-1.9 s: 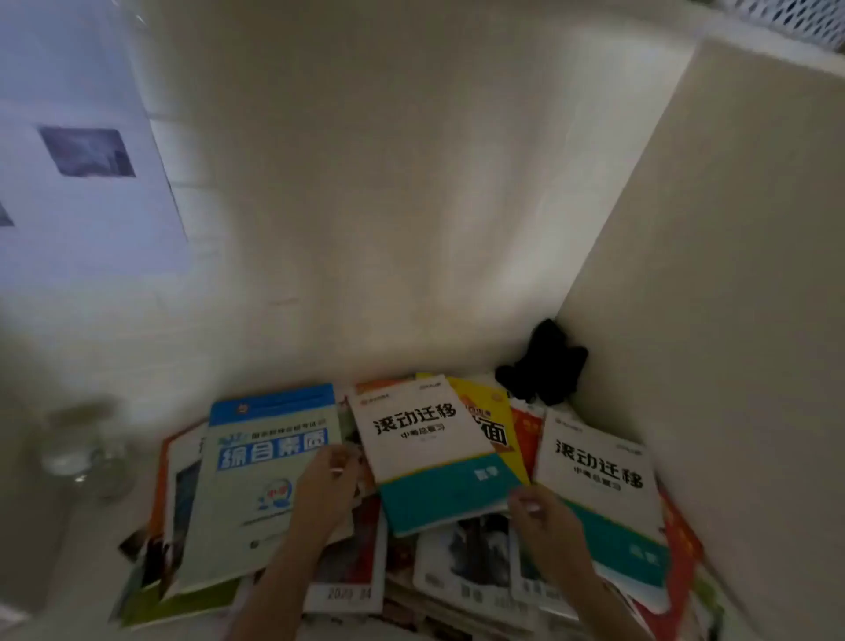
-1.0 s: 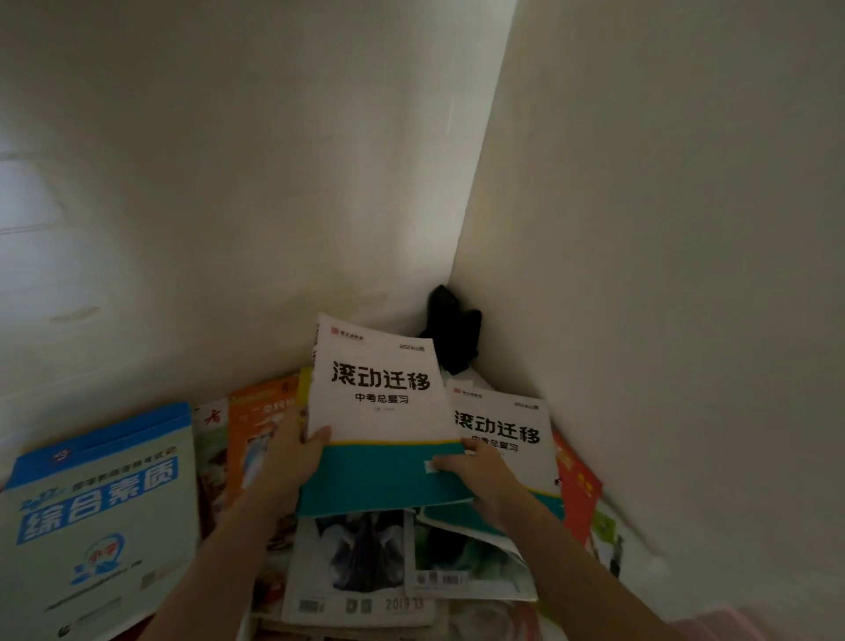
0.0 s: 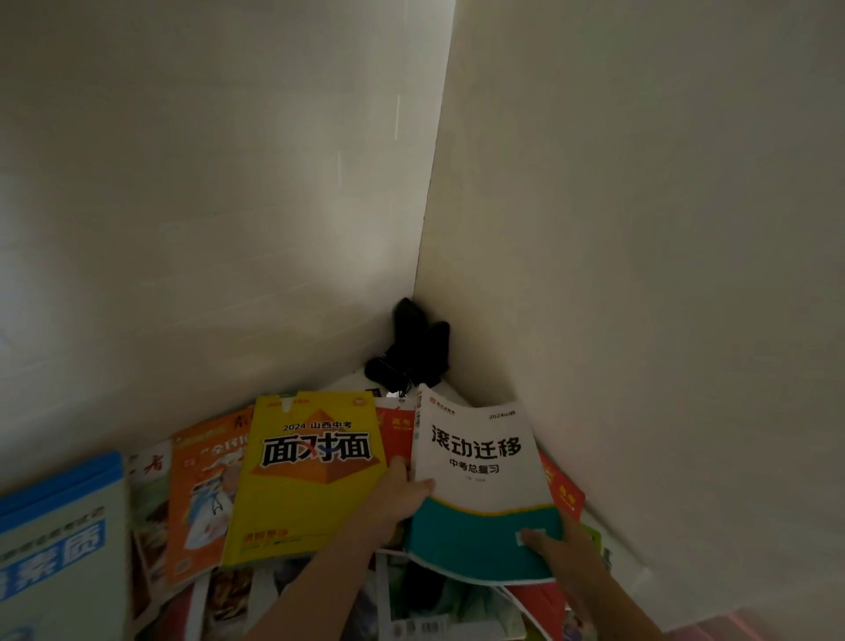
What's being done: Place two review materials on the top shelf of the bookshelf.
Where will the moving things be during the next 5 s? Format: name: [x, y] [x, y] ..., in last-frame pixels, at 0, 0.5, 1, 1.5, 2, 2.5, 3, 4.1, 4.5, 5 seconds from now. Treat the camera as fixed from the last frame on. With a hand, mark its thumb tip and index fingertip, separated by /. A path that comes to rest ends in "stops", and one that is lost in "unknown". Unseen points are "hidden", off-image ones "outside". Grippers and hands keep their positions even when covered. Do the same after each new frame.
white and teal math review book: [478, 486] [323, 450] [321, 465] [282, 488] [231, 531] outside hidden hidden hidden hidden
yellow review book: [310, 476] [310, 476] [323, 548] [314, 584] hidden hidden hidden hidden hidden hidden
left hand: [434, 482]/[420, 466] [275, 459]/[266, 441] [288, 477]/[269, 477] [246, 504]/[229, 488] [175, 566]/[161, 543] outside unknown
right hand: [519, 538]/[527, 513] [374, 482]/[372, 469] [364, 500]/[370, 481] [334, 524]/[346, 505] [289, 531]/[301, 527] outside/[90, 577] unknown

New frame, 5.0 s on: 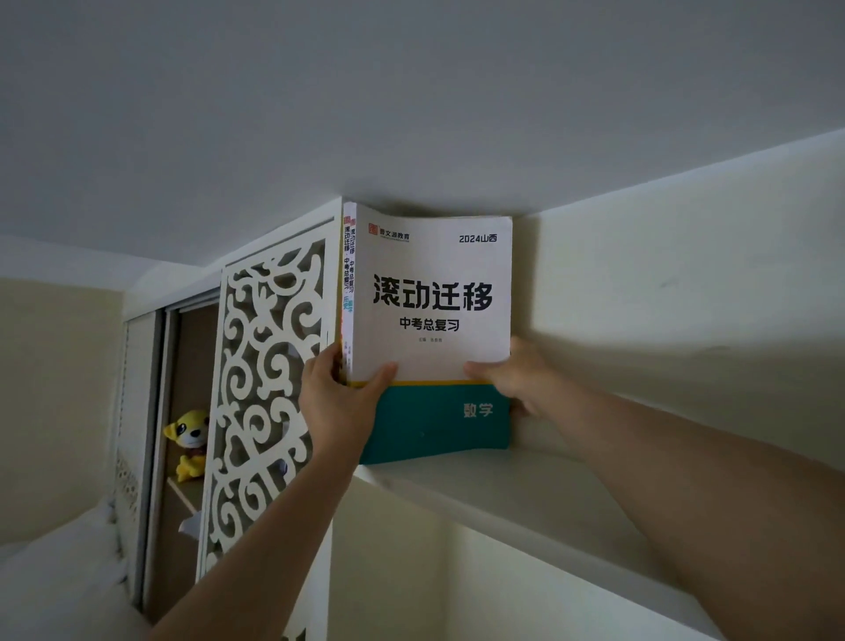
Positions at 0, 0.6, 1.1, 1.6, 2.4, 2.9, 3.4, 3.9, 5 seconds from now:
white and teal math review book: [429, 333] [422, 333] [423, 335] [448, 375] stops
blue and grey exam book: hidden hidden hidden hidden hidden hidden hidden outside [463, 342]
left hand: [393, 361]/[354, 349] [358, 415]/[343, 362] [361, 415]/[343, 361] outside unknown
right hand: [460, 368]/[481, 349] [394, 427]/[448, 354] [374, 446]/[425, 355] outside/[525, 640] unknown

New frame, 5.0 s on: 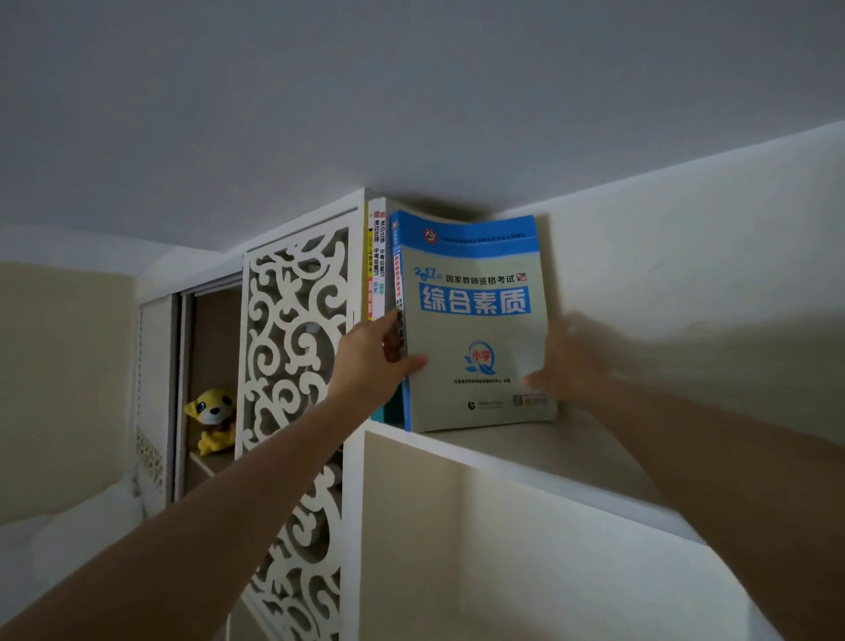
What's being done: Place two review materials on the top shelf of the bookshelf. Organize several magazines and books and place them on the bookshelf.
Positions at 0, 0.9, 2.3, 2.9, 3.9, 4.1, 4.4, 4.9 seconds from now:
blue and grey exam book: [475, 321] [447, 317] hidden hidden hidden hidden hidden hidden
left hand: [424, 355]/[411, 323] [401, 400]/[379, 328] unknown
right hand: [520, 383]/[545, 324] [442, 421]/[477, 350] unknown

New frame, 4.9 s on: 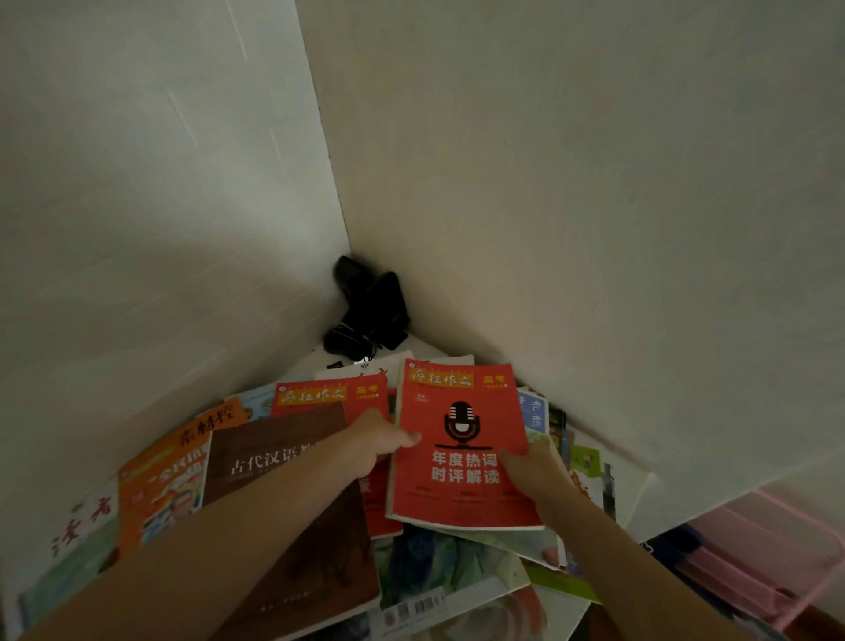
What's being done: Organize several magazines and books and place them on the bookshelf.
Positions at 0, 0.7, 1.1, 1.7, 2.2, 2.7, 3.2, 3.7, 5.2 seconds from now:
brown textbook: [291, 522] [278, 638] hidden hidden hidden hidden hidden hidden hidden
red magazine with microphone cover: [461, 445] [292, 498] [300, 511] [302, 508] [302, 508] [302, 508] [301, 519] [268, 551] outside
pale green Reader magazine: [395, 456] [188, 544] [202, 553] [108, 601] [108, 601] hidden hidden hidden hidden
Reader magazine with girl on blue cover: outside outside outside outside outside [97, 593] [113, 576] [42, 527] [300, 525]
Reader magazine with light green picture: [18, 622] [18, 622] [18, 622] [18, 622] [18, 622] outside hidden hidden hidden
orange magazine with doctor cover: [160, 505] [160, 505] [160, 505] [160, 505] [160, 505] [160, 505] [160, 505] [160, 505] [129, 403]
left hand: [423, 441]/[409, 432] [225, 537]/[226, 507] outside outside outside outside [41, 638]/[43, 614] outside [21, 453]/outside
right hand: [497, 445]/[492, 447] [321, 494]/[341, 461] [313, 521]/[332, 455] outside outside [112, 567]/[128, 525] [199, 504]/[211, 458] [185, 433]/[167, 470] [358, 464]/[346, 491]

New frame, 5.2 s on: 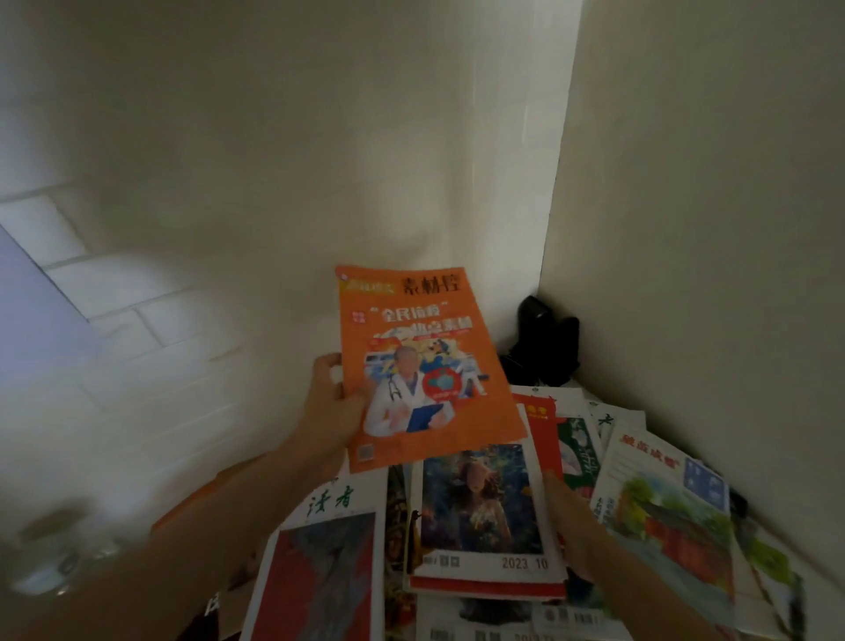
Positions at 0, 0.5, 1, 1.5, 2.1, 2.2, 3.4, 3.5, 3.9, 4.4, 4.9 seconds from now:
orange magazine with doctor cover: [422, 363] [472, 489] [479, 487] [487, 424] [453, 391] [409, 382] hidden hidden hidden hidden hidden
left hand: [376, 374]/[358, 359] [435, 495]/[415, 479] [447, 506]/[430, 496] [444, 447]/[421, 394] [408, 427]/[381, 371] [361, 425]/[323, 362] unknown
right hand: [542, 468]/[522, 489] [509, 487]/[509, 484] [515, 494]/[514, 466] [511, 448]/[528, 401] [488, 425]/[499, 388] [453, 415]/[462, 372] unknown

